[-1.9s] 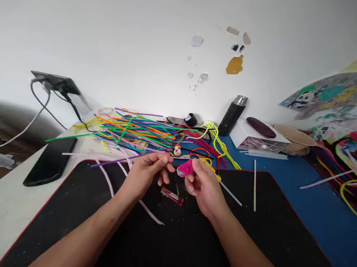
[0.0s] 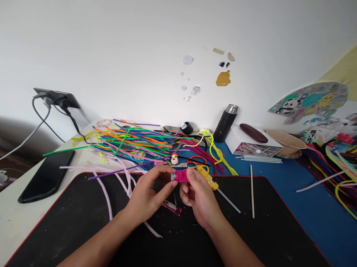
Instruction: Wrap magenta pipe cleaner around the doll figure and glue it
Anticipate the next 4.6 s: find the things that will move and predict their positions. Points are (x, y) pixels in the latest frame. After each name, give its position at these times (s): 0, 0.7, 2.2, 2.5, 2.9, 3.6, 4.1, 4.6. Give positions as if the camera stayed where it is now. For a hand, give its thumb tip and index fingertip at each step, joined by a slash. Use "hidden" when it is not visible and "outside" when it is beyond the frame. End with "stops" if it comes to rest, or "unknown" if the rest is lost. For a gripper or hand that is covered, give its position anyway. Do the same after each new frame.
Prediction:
magenta pipe-cleaner doll body: (180, 177) (181, 175) (178, 172) (178, 171) (180, 173) (175, 169) (177, 169) (180, 174)
left hand: (174, 181)/(175, 173) (173, 178)/(173, 172) (173, 172)/(171, 168) (172, 171)/(169, 168) (173, 176)/(171, 171) (168, 168)/(166, 164) (171, 173)/(169, 167) (174, 175)/(173, 164)
right hand: (189, 166)/(186, 182) (194, 164)/(186, 182) (188, 166)/(187, 178) (195, 163)/(184, 170) (192, 164)/(188, 178) (184, 168)/(182, 178) (192, 165)/(186, 178) (186, 168)/(183, 173)

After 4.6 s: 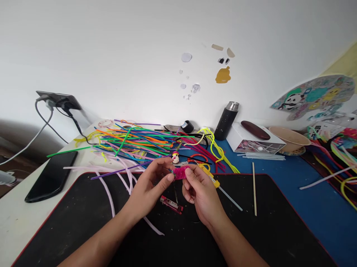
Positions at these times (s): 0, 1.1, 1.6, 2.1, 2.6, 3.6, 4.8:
magenta pipe-cleaner doll body: (180, 173) (178, 175) (175, 175) (175, 177) (174, 178) (176, 174) (178, 175)
left hand: (174, 173)/(173, 163) (174, 170)/(176, 172) (179, 176)/(174, 176) (178, 176)/(176, 175) (179, 177)/(175, 174) (178, 179)/(176, 172) (181, 182)/(172, 167)
right hand: (187, 166)/(183, 171) (181, 169)/(180, 172) (180, 170)/(178, 173) (180, 170)/(178, 173) (179, 171)/(177, 174) (180, 171)/(178, 172) (185, 168)/(181, 177)

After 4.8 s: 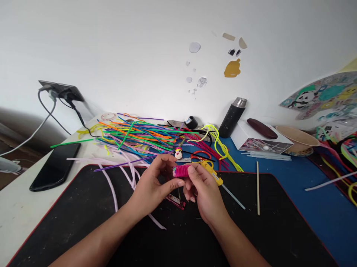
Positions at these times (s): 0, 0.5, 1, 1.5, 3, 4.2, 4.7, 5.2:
magenta pipe-cleaner doll body: (182, 171) (182, 173) (179, 169) (176, 168) (173, 167) (167, 161) (168, 163) (168, 166)
left hand: (185, 179)/(176, 162) (183, 179)/(180, 170) (182, 175)/(177, 163) (179, 174)/(178, 165) (176, 164)/(175, 162) (168, 157)/(169, 155) (168, 158)/(169, 159) (169, 156)/(171, 164)
right hand: (190, 164)/(185, 173) (192, 163)/(185, 177) (186, 166)/(179, 170) (181, 169)/(177, 170) (189, 166)/(193, 187) (184, 169)/(191, 191) (179, 171)/(179, 183) (182, 169)/(180, 183)

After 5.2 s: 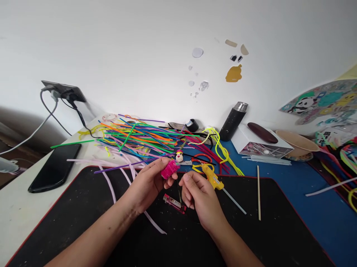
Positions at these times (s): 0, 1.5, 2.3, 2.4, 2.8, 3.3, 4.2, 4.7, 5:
magenta pipe-cleaner doll body: (170, 169) (179, 178) (176, 171) stops
left hand: (171, 159)/(173, 167) (180, 172)/(179, 173) (179, 174)/(177, 162) (179, 172)/(177, 162) (177, 169)/(176, 165) (180, 173)/(179, 164) (175, 166)/(177, 162) (176, 166)/(175, 163) (176, 168)/(177, 165)
right hand: (184, 172)/(181, 186) (178, 178)/(182, 175) (176, 177)/(175, 175) (175, 178)/(175, 175) (174, 180)/(174, 177) (177, 177)/(175, 176) (182, 173)/(180, 182) (185, 172)/(183, 183) (182, 173)/(182, 181)

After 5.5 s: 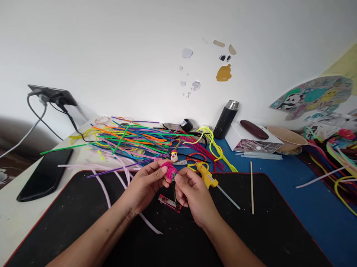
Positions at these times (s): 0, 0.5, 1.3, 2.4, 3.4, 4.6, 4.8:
magenta pipe-cleaner doll body: (170, 173) (168, 169) (170, 173) (170, 174) (173, 172) (183, 149) (183, 149)
left hand: (170, 169)/(172, 163) (172, 172)/(168, 162) (172, 169)/(171, 168) (171, 172)/(170, 165) (159, 160)/(162, 149) (157, 158)/(162, 156) (159, 159)/(163, 160)
right hand: (175, 173)/(177, 181) (180, 168)/(175, 169) (173, 174)/(173, 174) (174, 173)/(174, 176) (173, 174)/(175, 177) (184, 150)/(187, 155) (183, 150)/(186, 155)

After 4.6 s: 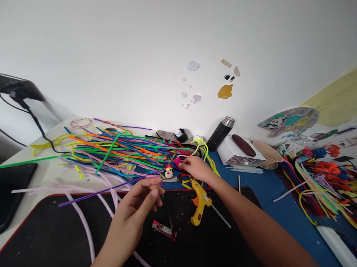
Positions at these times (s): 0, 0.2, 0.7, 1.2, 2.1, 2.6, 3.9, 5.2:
magenta pipe-cleaner doll body: (178, 162) (177, 163) (178, 164) (178, 158) (169, 206) (166, 199) (176, 180) (176, 163)
left hand: (158, 188)/(160, 181) (159, 188)/(162, 185) (159, 184)/(160, 181) (159, 183)/(159, 179) (167, 205)/(172, 190) (168, 196)/(168, 188) (160, 184)/(161, 176) (151, 176)/(155, 179)
right hand: (179, 164)/(181, 169) (178, 164)/(180, 169) (179, 163)/(181, 165) (177, 161)/(180, 164) (174, 207)/(177, 217) (166, 208)/(164, 203) (175, 189)/(173, 188) (176, 165)/(181, 169)

